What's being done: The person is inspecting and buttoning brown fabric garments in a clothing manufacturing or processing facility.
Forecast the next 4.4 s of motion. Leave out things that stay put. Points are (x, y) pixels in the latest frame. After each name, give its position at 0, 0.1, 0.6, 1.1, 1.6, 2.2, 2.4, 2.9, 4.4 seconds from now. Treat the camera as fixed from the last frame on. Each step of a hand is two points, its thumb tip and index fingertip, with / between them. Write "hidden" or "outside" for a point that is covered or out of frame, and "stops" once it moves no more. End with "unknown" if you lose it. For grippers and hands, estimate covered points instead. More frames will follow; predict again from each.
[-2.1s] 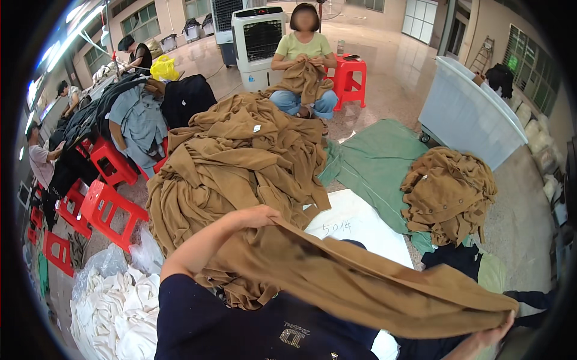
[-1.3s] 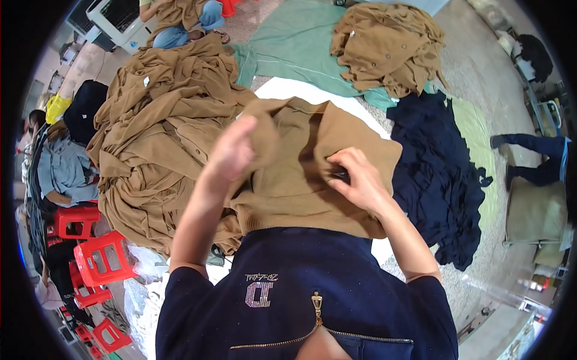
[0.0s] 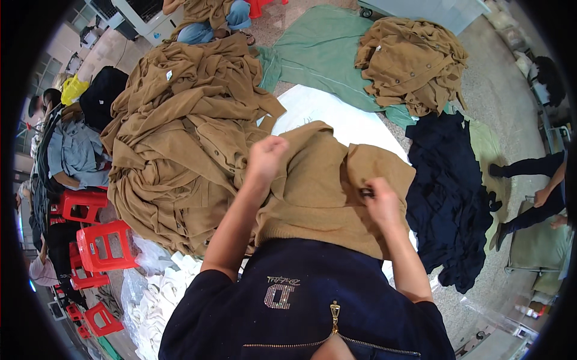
brown buttoned cardigan: (320, 193) (321, 188) (349, 215) (336, 182) (331, 179) (328, 177) (329, 173) (332, 175) (324, 194)
small black thread snips: (366, 192) (365, 193) (357, 202) (346, 214) (339, 216) (351, 198) (354, 195) (356, 199) hidden
left hand: (283, 143)/(284, 143) (258, 132)/(261, 134) (230, 177)/(235, 173) (332, 179)/(335, 179) (323, 202)/(323, 187) (322, 203)/(319, 192) (325, 199)/(319, 193) (326, 196)/(318, 189) (276, 192)/(276, 191)
right hand: (372, 192)/(372, 184) (408, 179)/(408, 172) (484, 263)/(482, 255) (346, 200)/(336, 192) (332, 204)/(327, 197) (332, 196)/(335, 188) (336, 192)/(340, 188) (341, 194)/(345, 193) (389, 181)/(386, 174)

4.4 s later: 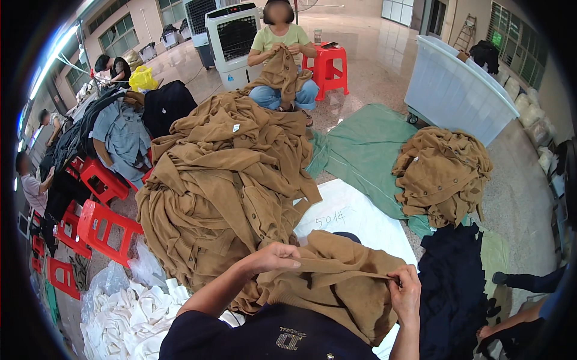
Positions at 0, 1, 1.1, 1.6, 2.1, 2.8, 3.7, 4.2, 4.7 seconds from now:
brown buttoned cardigan: (338, 281) (342, 266) (342, 264) (347, 269) (346, 269) (354, 270) (355, 274) (345, 282) (355, 283)
small black thread snips: hidden (351, 297) (352, 296) (363, 290) (364, 290) (353, 290) (349, 289) (375, 290) (398, 290)
left hand: (298, 269)/(298, 267) (338, 294)/(342, 282) (338, 295)/(342, 283) (342, 292)/(339, 280) (346, 290)/(345, 280) (336, 291)/(334, 283) (339, 277)/(339, 276) (300, 282)/(294, 276) (306, 284)/(307, 277)
right hand: (394, 281)/(393, 275) (340, 288)/(351, 279) (340, 288)/(352, 277) (351, 288)/(358, 285) (349, 289)/(357, 284) (343, 287)/(352, 284) (347, 284)/(352, 281) (361, 300)/(364, 293) (404, 286)/(405, 281)

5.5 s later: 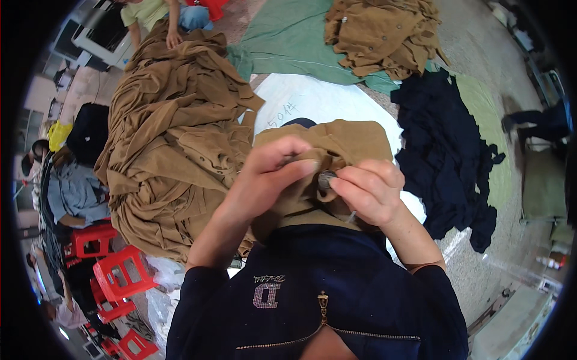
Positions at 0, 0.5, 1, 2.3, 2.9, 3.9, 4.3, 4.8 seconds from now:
brown buttoned cardigan: (320, 166) (312, 176) (314, 176) (312, 176) (310, 168) (311, 176) stops
small black thread snips: (352, 215) (331, 188) (343, 176) (381, 175) (335, 198) (341, 166) stops
left hand: (311, 165)/(311, 163) (309, 189)/(306, 167) (313, 189)/(296, 176) (234, 194)/(225, 185) (314, 178)/(306, 162) (311, 173)/(306, 157) (310, 179)/(300, 163) (296, 175)/(292, 168)
right hand: (342, 187)/(338, 180) (321, 177)/(319, 155) (327, 175)/(327, 169) (370, 169)/(358, 158) (324, 181)/(324, 168) (322, 171)/(326, 163) stops

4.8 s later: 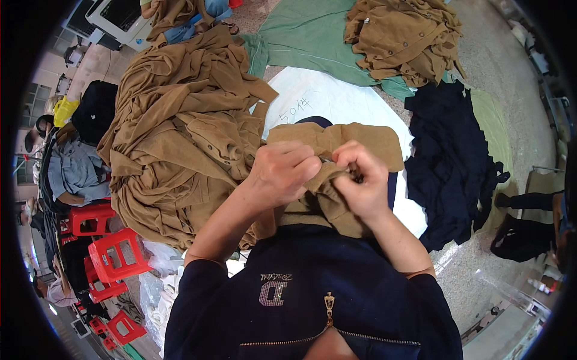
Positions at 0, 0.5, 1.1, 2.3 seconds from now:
brown buttoned cardigan: (326, 180) (323, 182) (257, 189) (325, 167)
small black thread snips: (355, 173) (380, 167) hidden (405, 159)
left hand: (311, 176)/(308, 168) (277, 196)/(287, 196) (86, 225)/(96, 227) (258, 224)/(261, 222)
right hand: (338, 173)/(342, 168) (366, 164)/(362, 146) (418, 120)/(416, 115) (405, 142)/(404, 145)

